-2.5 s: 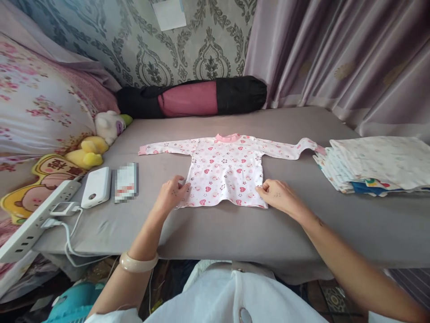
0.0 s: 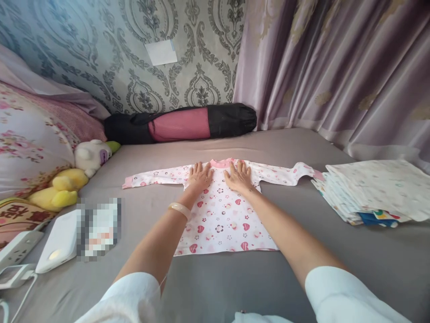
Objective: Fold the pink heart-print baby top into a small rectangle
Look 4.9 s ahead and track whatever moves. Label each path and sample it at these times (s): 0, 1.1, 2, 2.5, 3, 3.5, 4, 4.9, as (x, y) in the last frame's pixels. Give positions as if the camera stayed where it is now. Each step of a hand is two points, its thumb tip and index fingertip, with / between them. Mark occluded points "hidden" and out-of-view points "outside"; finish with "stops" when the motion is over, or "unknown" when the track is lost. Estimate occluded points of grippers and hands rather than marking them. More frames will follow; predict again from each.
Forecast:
pink heart-print baby top: (220, 203) (220, 203) (226, 204) (223, 204) (226, 205) (230, 207) (231, 206) (225, 207)
left hand: (213, 171)/(209, 164) (222, 176)/(221, 167) (225, 176)/(224, 170) (246, 177)/(248, 169) (256, 178)/(255, 169) (261, 179)/(257, 167) (264, 180)/(258, 168) (215, 168)/(215, 163)
right hand: (225, 171)/(232, 162) (243, 189)/(237, 181) (294, 174)/(296, 167) (294, 171)/(301, 164) unknown

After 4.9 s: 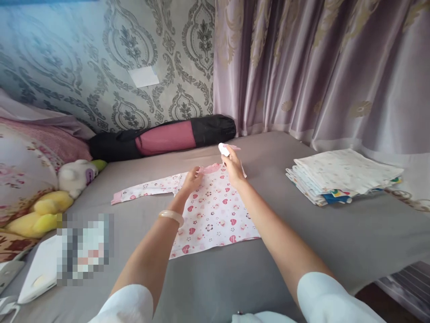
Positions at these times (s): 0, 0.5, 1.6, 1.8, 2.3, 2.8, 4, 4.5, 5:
left hand: (203, 173)/(202, 169) (189, 173)/(189, 171) (188, 178)/(191, 174) (187, 178)/(190, 175) (187, 178)/(190, 176) (188, 179)/(192, 177) (200, 181)/(199, 173) (202, 180)/(199, 174) (201, 179)/(196, 173)
right hand: (222, 155)/(223, 144) (200, 177)/(201, 163) (210, 172)/(212, 165) (213, 174)/(221, 166) (222, 173)/(229, 166) (241, 176)/(237, 170) (205, 180)/(203, 172) (218, 173)/(225, 165) (223, 173)/(228, 165)

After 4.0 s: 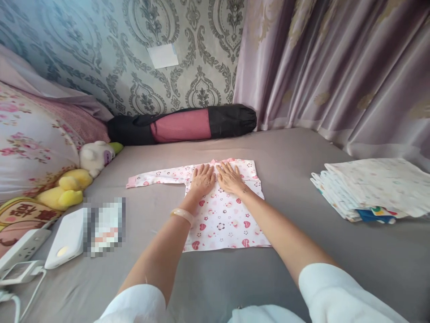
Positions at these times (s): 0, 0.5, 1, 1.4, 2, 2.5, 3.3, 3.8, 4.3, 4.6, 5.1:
left hand: (213, 175)/(213, 167) (215, 175)/(212, 167) (214, 174)/(209, 166) (212, 175)/(205, 167) (216, 206)/(209, 191) (180, 182)/(181, 180) (148, 180)/(145, 177) (142, 178)/(131, 180) (143, 173)/(135, 172) (132, 159)/(128, 159) (142, 141)/(139, 139)
right hand: (219, 175)/(217, 166) (232, 169)/(240, 161) (238, 170)/(244, 162) (243, 174)/(246, 165) (232, 199)/(232, 186) (222, 183)/(221, 174) (210, 173)/(213, 164) (192, 175)/(194, 166) (191, 175)/(194, 167) (191, 175)/(193, 167) (183, 174)/(189, 167)

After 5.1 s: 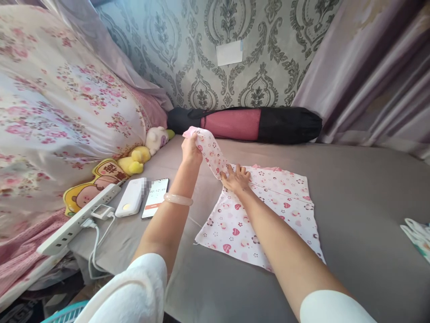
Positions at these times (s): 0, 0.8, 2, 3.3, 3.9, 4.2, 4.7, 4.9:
left hand: (196, 133)/(194, 131) (254, 168)/(256, 167) (248, 178)/(242, 170) (257, 176)/(254, 168) (251, 175)/(243, 167) (247, 174)/(237, 166) (250, 177)/(238, 166) (255, 189)/(248, 176)
right hand: (222, 172)/(229, 166) (274, 172)/(264, 173) (293, 181)/(294, 176) (264, 183)/(262, 174) (271, 182)/(273, 174) (279, 183)/(286, 176) (280, 185)/(290, 177) (272, 194)/(279, 181)

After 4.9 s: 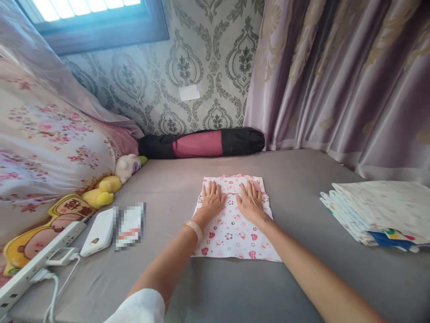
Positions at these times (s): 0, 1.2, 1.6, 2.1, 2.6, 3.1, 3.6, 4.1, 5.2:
pink heart-print baby top: (234, 215) (234, 215) (232, 216) (232, 216) (231, 218) (233, 217) (231, 205) (232, 199) (232, 196)
left hand: (225, 194)/(219, 184) (192, 223)/(189, 218) (190, 228)/(186, 232) (190, 235)/(182, 243) (191, 234)/(182, 233) (184, 227)/(183, 229) (184, 196)/(196, 195) (194, 183)/(200, 180) (206, 180)/(202, 179)
right hand: (238, 195)/(242, 184) (275, 227)/(277, 217) (276, 232)/(280, 235) (275, 241)/(280, 248) (275, 242)/(280, 236) (288, 236)/(285, 237) (281, 206)/(268, 196) (268, 186)/(262, 183) (256, 183)/(254, 178)

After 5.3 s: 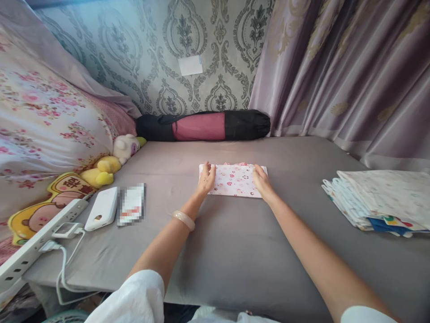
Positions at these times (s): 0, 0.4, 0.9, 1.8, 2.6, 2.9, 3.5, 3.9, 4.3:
left hand: (215, 165)/(210, 160) (231, 176)/(230, 166) (229, 176)/(228, 169) (223, 175)/(217, 167) (217, 172)/(209, 167) (212, 172)/(204, 167) (220, 173)/(213, 166) (221, 173)/(214, 166) (232, 178)/(228, 171)
right hand: (253, 169)/(252, 163) (232, 176)/(230, 168) (233, 177)/(232, 169) (240, 176)/(243, 168) (250, 174)/(254, 167) (257, 173)/(262, 168) (246, 174)/(250, 167) (245, 174)/(249, 167) unknown

